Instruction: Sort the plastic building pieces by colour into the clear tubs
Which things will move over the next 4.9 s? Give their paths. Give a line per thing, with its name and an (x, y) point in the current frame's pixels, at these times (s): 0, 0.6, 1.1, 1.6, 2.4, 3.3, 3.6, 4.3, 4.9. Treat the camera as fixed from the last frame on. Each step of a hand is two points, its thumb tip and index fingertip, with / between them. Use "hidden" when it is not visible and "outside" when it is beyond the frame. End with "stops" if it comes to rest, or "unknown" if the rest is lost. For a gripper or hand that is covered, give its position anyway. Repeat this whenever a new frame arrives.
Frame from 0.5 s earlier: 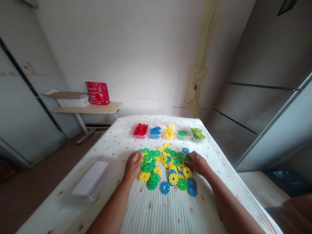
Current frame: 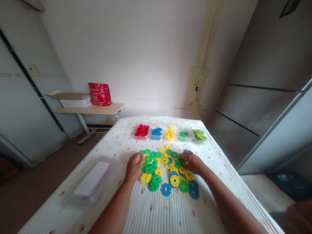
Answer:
blue plastic gear piece: (166, 189) (166, 189) (166, 189) (166, 189) (166, 189) (166, 189) (167, 190) (171, 156) hidden
green plastic gear piece: (182, 161) (184, 157) (181, 161) (184, 153) (184, 135) hidden hidden hidden hidden
left hand: (143, 155)/(145, 156) (144, 155)/(145, 156) (144, 156)/(145, 156) (144, 156)/(145, 156) (140, 159)/(144, 156) (169, 191)/(167, 185) (168, 198)/(170, 187) (172, 159)/(175, 153) (189, 155)/(189, 152)
right hand: (185, 163)/(178, 158) (183, 160)/(181, 155) (181, 166)/(179, 163) (185, 156)/(183, 152) (192, 152)/(192, 154) (194, 152)/(194, 154) (194, 152)/(193, 155) (197, 151)/(195, 153) (201, 148)/(199, 150)

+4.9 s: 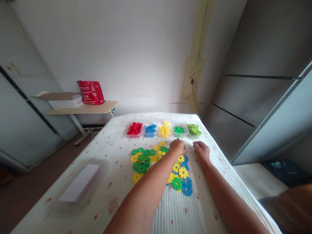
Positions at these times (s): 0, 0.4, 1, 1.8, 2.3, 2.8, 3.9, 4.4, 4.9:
blue plastic gear piece: hidden hidden hidden (166, 143) (157, 142) hidden (150, 130) hidden hidden
left hand: (184, 151)/(183, 148) (179, 151)/(179, 144) (187, 163)/(188, 159) (170, 148)/(171, 142) (161, 142)/(161, 139) (174, 157)/(176, 153) (151, 131)/(154, 128) (128, 160)/(133, 158) (128, 160)/(133, 158)
right hand: (195, 143)/(193, 145) (195, 144)/(193, 145) (196, 143)/(194, 145) (195, 143)/(193, 145) (194, 144)/(192, 145) (194, 144)/(192, 145) (194, 144)/(192, 145) (190, 147)/(189, 146) (184, 177)/(181, 166)

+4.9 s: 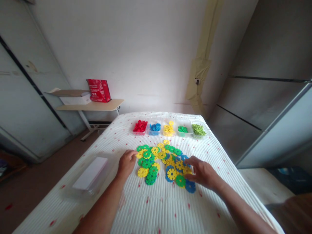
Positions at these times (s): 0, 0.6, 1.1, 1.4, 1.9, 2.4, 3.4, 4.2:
yellow plastic gear piece: (187, 171) (194, 161) (193, 164) (192, 175) (190, 168) (189, 166) (180, 162) (167, 130)
blue plastic gear piece: (191, 180) (191, 180) (191, 180) (193, 177) (196, 172) (195, 171) hidden (197, 169)
right hand: (188, 174)/(185, 164) (192, 161)/(188, 157) (191, 164)/(189, 158) (192, 179)/(188, 168) (191, 171)/(188, 163) (191, 169)/(188, 164) (179, 165)/(176, 160) (188, 143)/(186, 145)

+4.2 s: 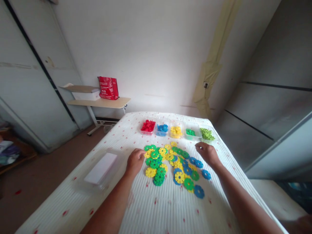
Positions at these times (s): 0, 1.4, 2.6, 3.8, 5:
blue plastic gear piece: (206, 174) (198, 158) (162, 128) hidden hidden
green plastic gear pieces: (148, 148) (148, 148) (148, 148) (147, 153) (140, 150)
left hand: (142, 155)/(146, 154) (142, 155)/(146, 154) (142, 155)/(147, 153) (149, 155)/(147, 150) (141, 150)/(141, 144)
right hand: (198, 147)/(195, 148) (197, 160)/(197, 157) (174, 137)/(172, 136) (195, 153)/(193, 154) (195, 153)/(193, 153)

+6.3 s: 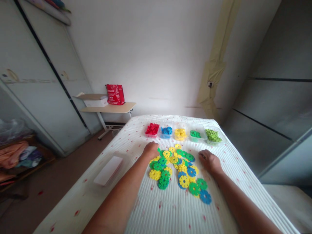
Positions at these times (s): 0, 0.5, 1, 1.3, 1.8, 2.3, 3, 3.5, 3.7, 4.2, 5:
green plastic gear pieces: (159, 150) (187, 134) (197, 133) hidden hidden hidden hidden hidden hidden hidden hidden
blue plastic gear piece: hidden hidden (191, 158) (191, 158) (191, 158) (193, 157) (200, 156) (200, 164) (192, 172) (193, 167) (205, 199)
left hand: (156, 153)/(158, 150) (186, 137)/(187, 133) (184, 139)/(188, 139) (159, 159)/(165, 158) (148, 160)/(152, 155) stops
right hand: (200, 155)/(198, 156) (208, 150)/(206, 151) (208, 150)/(205, 151) (205, 151)/(202, 152) (201, 154)/(199, 154) (191, 161)/(191, 155) (201, 159)/(200, 153) (201, 169)/(195, 164) (197, 178)/(190, 170) (196, 172)/(191, 166) (210, 202)/(198, 189)

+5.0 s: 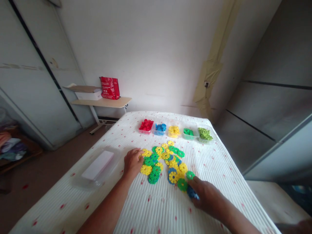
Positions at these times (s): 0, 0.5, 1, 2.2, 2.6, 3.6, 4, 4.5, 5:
blue plastic gear piece: (193, 193) (193, 194) (182, 158) (160, 127) hidden hidden hidden hidden hidden
blue plastic gear piece: (193, 193) (193, 194) (182, 157) hidden hidden hidden hidden hidden hidden
yellow plastic gear pieces: (171, 144) (171, 144) (171, 144) (168, 144) (168, 141) (162, 143) (159, 147) (171, 126) (172, 130)
right hand: (197, 196)/(187, 184) (197, 200)/(187, 186) (184, 161)/(180, 158) (170, 146)/(167, 142) (168, 145)/(166, 140) (162, 147)/(159, 142) (160, 152)/(157, 147) (170, 129)/(169, 122) (185, 152)/(183, 151)

